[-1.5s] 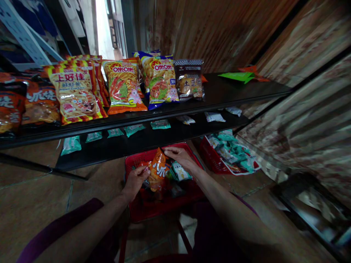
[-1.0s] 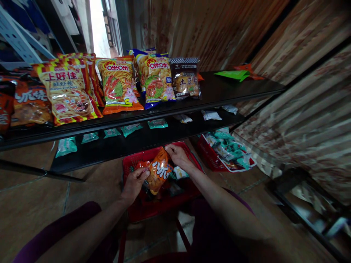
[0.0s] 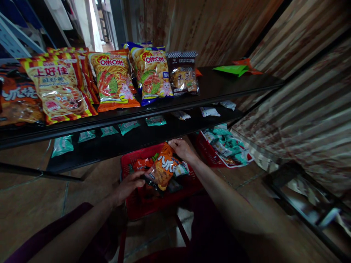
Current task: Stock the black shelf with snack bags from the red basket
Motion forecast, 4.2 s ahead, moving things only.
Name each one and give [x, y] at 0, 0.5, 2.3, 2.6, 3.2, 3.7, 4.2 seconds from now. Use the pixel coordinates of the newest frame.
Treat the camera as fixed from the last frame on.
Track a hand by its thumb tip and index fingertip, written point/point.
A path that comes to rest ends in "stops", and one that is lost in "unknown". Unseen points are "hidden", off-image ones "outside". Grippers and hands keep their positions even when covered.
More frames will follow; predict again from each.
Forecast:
orange and black snack bag: [162, 168] [158, 175] [144, 165] [143, 165] [144, 161] [146, 165] [144, 177]
left hand: [146, 183]/[150, 176] [156, 177]/[157, 172] [141, 161]/[143, 160] [140, 161]/[142, 159] [140, 162]/[139, 162] [136, 158]/[136, 156] [144, 171]/[142, 159]
right hand: [169, 143]/[169, 149] [163, 148]/[161, 152] [156, 179]/[154, 173] [154, 180]/[152, 170] [157, 175]/[152, 167] [152, 186]/[143, 178] [159, 157]/[157, 153]

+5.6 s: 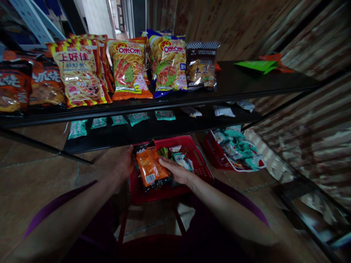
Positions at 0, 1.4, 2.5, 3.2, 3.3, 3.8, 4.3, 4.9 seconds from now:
orange and black snack bag: [151, 166] [147, 157] [148, 155] [148, 165] [143, 169] [142, 193] [140, 186] [70, 149]
left hand: [135, 147]/[137, 146] [140, 152]/[145, 151] [143, 151]/[147, 148] [134, 147]/[136, 147] [133, 148]/[132, 147] [141, 168]/[142, 161] [135, 181]/[139, 162] [59, 136]/[79, 128]
right hand: [159, 160]/[154, 158] [155, 168]/[154, 161] [158, 172]/[147, 161] [161, 170]/[155, 166] [159, 176]/[156, 171] [155, 161]/[157, 158] [151, 150]/[155, 153] [64, 134]/[83, 126]

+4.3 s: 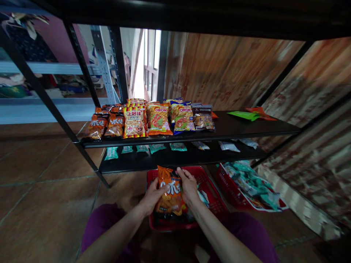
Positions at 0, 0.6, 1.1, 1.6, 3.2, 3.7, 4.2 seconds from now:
orange and black snack bag: [171, 193] [133, 162] [99, 137] [93, 127] [96, 127] [97, 126] [98, 125]
left hand: [170, 185]/[168, 177] [133, 154]/[135, 151] [99, 135]/[100, 133] [93, 124]/[91, 124] [94, 123]/[93, 125] [94, 122]/[93, 124] [94, 120]/[92, 121]
right hand: [177, 168]/[178, 172] [134, 154]/[137, 150] [98, 129]/[102, 128] [96, 120]/[98, 123] [106, 109]/[104, 111] [111, 108]/[107, 109] [108, 104]/[107, 104]

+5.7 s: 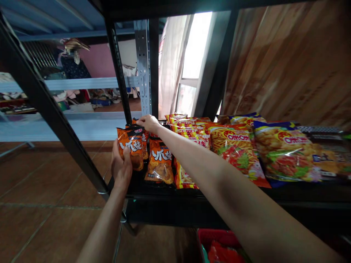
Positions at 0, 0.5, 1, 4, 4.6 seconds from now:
orange and black snack bag: [132, 148] [134, 152] [132, 153] [131, 161] [131, 161]
left hand: [126, 147]/[117, 139] [124, 151]/[119, 145] [122, 153]/[121, 152] outside outside
right hand: [136, 122]/[138, 125] [140, 121]/[141, 121] [144, 125]/[142, 127] outside outside

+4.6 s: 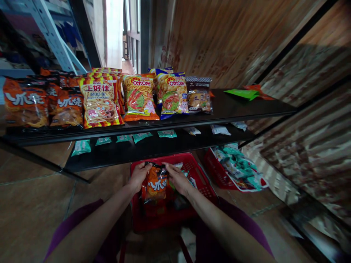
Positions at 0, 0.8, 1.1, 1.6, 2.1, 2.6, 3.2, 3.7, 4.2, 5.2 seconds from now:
orange and black snack bag: [155, 184] [163, 184] [164, 183] [165, 180] [158, 171] [158, 166] [158, 165] [159, 162] [159, 164] [166, 178]
left hand: [155, 162]/[153, 166] [158, 169]/[159, 170] [163, 174]/[162, 174] [161, 169]/[163, 171] [153, 162]/[157, 164] [158, 169]/[159, 165] [157, 167]/[157, 164] [157, 166]/[157, 162] [158, 166]/[157, 162] [166, 180]/[164, 171]
right hand: [166, 166]/[162, 165] [168, 158]/[170, 161] [172, 157]/[173, 162] [172, 159]/[170, 163] [168, 178]/[165, 167] [167, 177]/[166, 167] [164, 179]/[163, 173] [164, 181]/[163, 173] [167, 176]/[164, 170] [176, 163]/[174, 163]

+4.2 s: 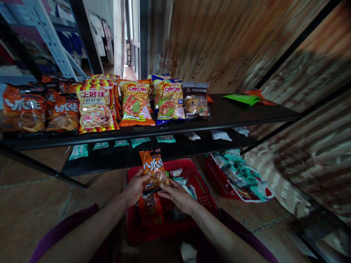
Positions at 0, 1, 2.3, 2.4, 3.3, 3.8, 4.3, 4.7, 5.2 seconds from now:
orange and black snack bag: [154, 170] [161, 185] [156, 190] [157, 189] [156, 189] [153, 177] [152, 173] [150, 170] [150, 170]
left hand: [153, 172]/[153, 168] [160, 188]/[159, 178] [154, 189]/[162, 187] [157, 188]/[162, 181] [152, 167]/[152, 171] [145, 161]/[148, 165] [147, 166]/[149, 167] [144, 164]/[146, 164] [144, 163]/[146, 165]
right hand: [161, 184]/[159, 177] [172, 170]/[170, 170] [174, 167]/[172, 169] [172, 168]/[172, 169] [167, 168]/[165, 169] [159, 182]/[158, 171] [163, 178]/[162, 171] [161, 184]/[161, 175] [160, 185]/[160, 173]

